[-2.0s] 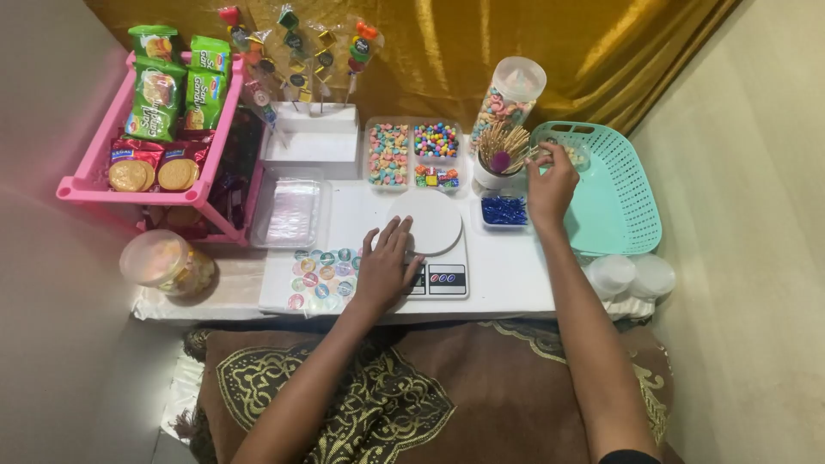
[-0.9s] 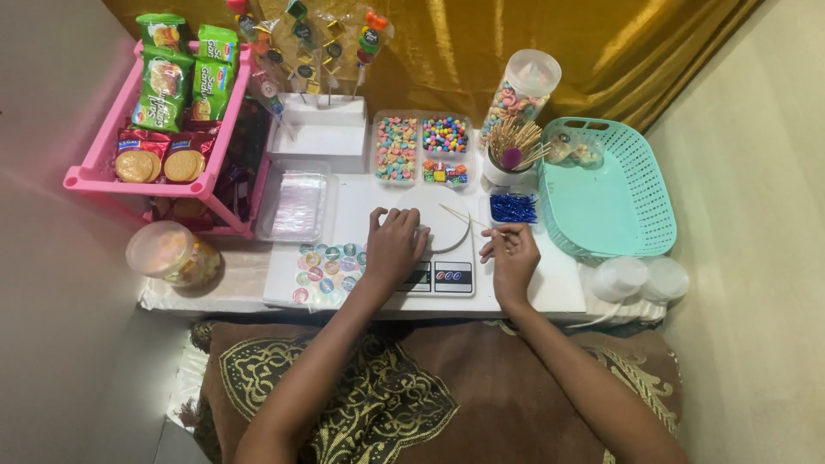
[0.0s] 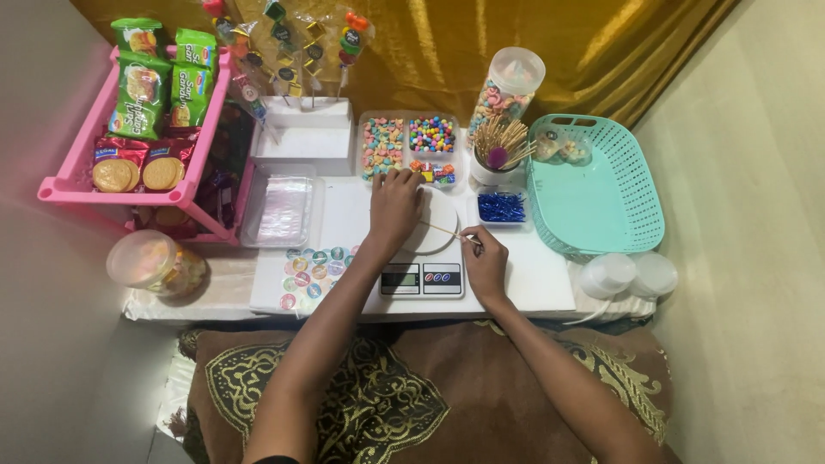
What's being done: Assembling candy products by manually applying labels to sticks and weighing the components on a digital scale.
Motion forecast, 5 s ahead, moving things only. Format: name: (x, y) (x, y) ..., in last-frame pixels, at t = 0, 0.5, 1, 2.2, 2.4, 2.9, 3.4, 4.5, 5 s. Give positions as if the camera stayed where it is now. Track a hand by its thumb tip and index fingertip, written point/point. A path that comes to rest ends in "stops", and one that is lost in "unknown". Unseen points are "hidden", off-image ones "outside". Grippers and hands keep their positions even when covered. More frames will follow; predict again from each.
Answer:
left hand: (420, 190)/(422, 183) (427, 159)/(433, 162) (425, 162)/(435, 156) (423, 161)/(422, 157) (422, 163)/(422, 158) (419, 165)/(421, 161) (420, 165)/(424, 161) (419, 168)/(418, 164) (418, 166)/(416, 163)

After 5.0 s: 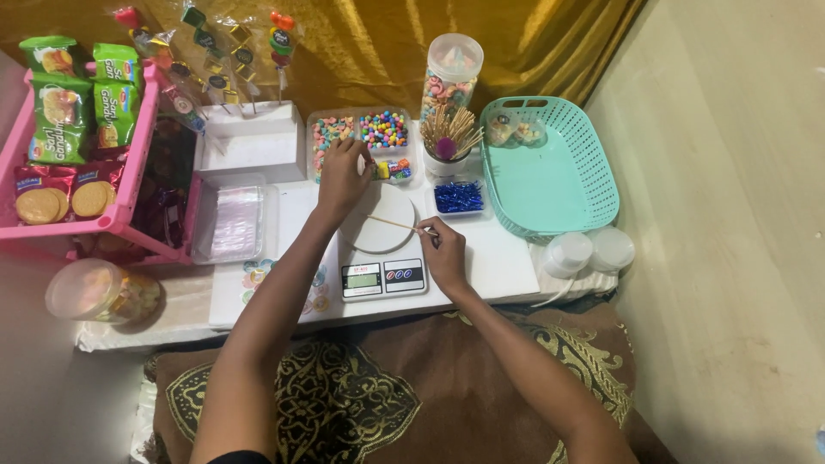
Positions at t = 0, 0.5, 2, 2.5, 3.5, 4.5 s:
wooden skewer: (401, 226) (402, 221) (407, 238) (407, 241) (407, 246) (417, 252)
red wrapped candy: (361, 165) (356, 205) (385, 240) (385, 245) (399, 247) (408, 254)
left hand: (372, 164)/(368, 162) (354, 209)/(355, 196) (381, 248)/(382, 234) (382, 251)/(383, 236) (387, 257)/(389, 242) (382, 217)/(380, 204)
right hand: (420, 231)/(416, 231) (428, 227)/(423, 229) (416, 233)/(412, 238) (418, 237)/(414, 244) (406, 251)/(400, 251) (410, 255)/(408, 254)

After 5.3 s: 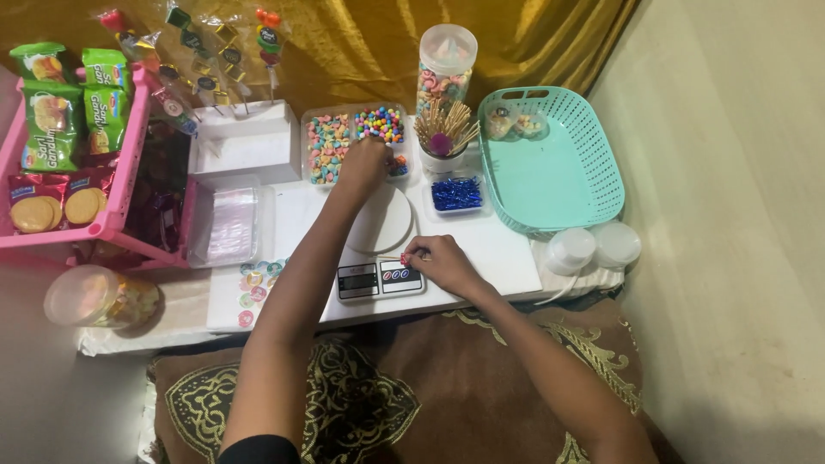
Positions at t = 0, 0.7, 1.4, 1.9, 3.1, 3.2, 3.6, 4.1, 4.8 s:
red wrapped candy: hidden (361, 180) (379, 243) (381, 244) (387, 264) (387, 265) (392, 264) (399, 257) (398, 257)
left hand: (386, 165)/(390, 163) (368, 181)/(368, 172) (370, 245)/(375, 236) (371, 249)/(379, 238) (387, 271)/(389, 258) (388, 271)/(391, 256) (396, 277)/(395, 252) (378, 169)/(384, 164) (396, 155)/(392, 154)

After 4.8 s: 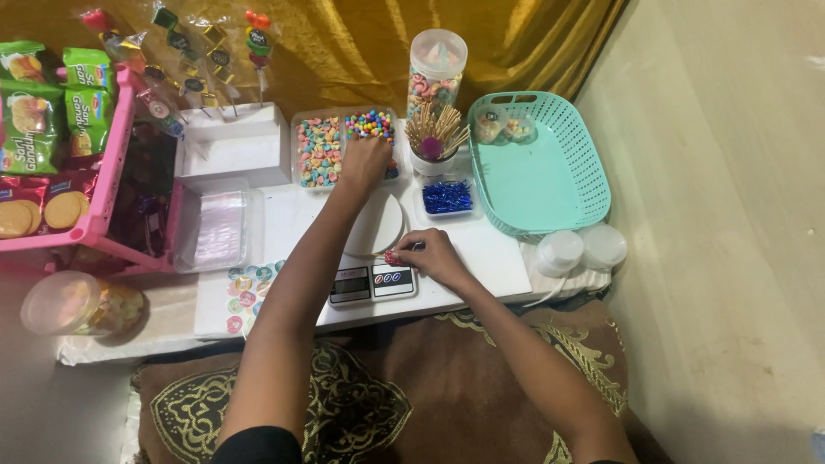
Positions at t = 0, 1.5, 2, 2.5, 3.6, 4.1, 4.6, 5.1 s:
red wrapped candy: (393, 258) (400, 253) (395, 255) (392, 256) (394, 260) (392, 262) (408, 255) (411, 250)
red wrapped candy: (388, 258) (393, 252) (389, 254) (387, 255) (388, 259) (386, 261) (402, 253) (403, 250)
blue wrapped candy: hidden (367, 247) (377, 251) (380, 254) (381, 256) (380, 257) (395, 249) (392, 249)
left hand: (385, 156)/(381, 155) (361, 250)/(366, 250) (371, 257)/(372, 253) (376, 259)/(373, 254) (378, 262)/(376, 258) (379, 264)/(378, 258) (367, 246)/(360, 233) (365, 255)/(360, 241)

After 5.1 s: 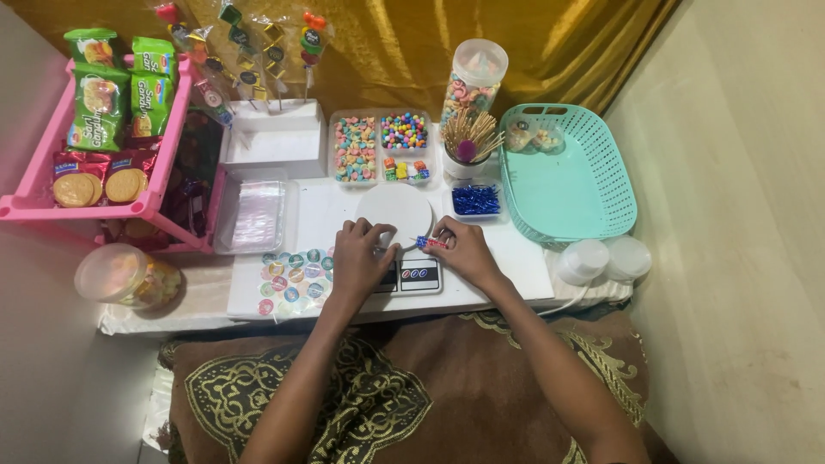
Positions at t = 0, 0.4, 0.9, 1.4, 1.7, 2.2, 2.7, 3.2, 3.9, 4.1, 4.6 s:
yellow wrapped candy: (401, 170) (401, 170) (401, 170) (401, 170) hidden hidden hidden (396, 221) (400, 244) stops
left hand: (395, 245)/(391, 231) (399, 248)/(386, 224) (399, 231)/(390, 229) (407, 197)/(401, 189) (404, 174)/(406, 168) (400, 157)/(403, 163) (400, 163)/(406, 163) (398, 229)/(402, 212) (401, 248)/(408, 235) stops

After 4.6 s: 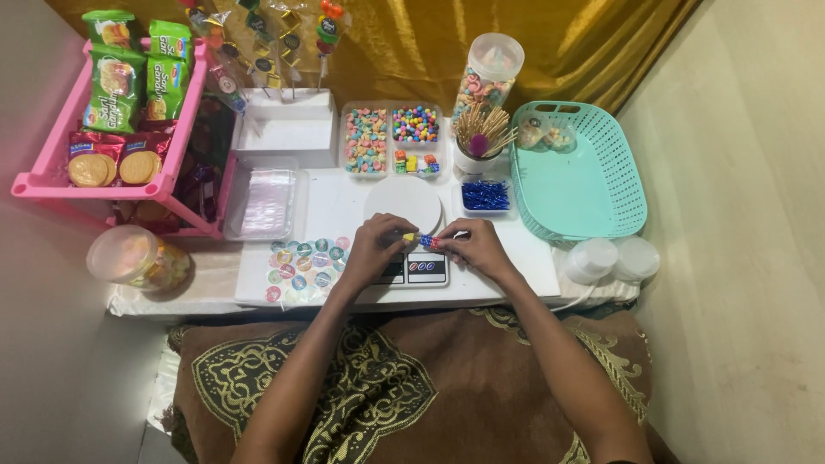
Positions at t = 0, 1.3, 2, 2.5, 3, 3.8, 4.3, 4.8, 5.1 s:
wooden skewer: (441, 242) (440, 235) (440, 235) (437, 232) (434, 229) stops
red wrapped candy: (438, 244) (433, 234) (432, 234) (430, 230) stops
red wrapped candy: (433, 242) (424, 234) (423, 235) (421, 230) stops
blue wrapped candy: (425, 241) (413, 235) (412, 236) (408, 232) (404, 228) (407, 230) stops
right hand: (440, 245)/(439, 241) (452, 239)/(449, 233) (446, 232)/(444, 233) (443, 233)/(441, 232) (438, 231)/(433, 228) (424, 235)/(422, 233) (425, 233)/(423, 232) (426, 233)/(424, 232) (424, 233)/(425, 226)

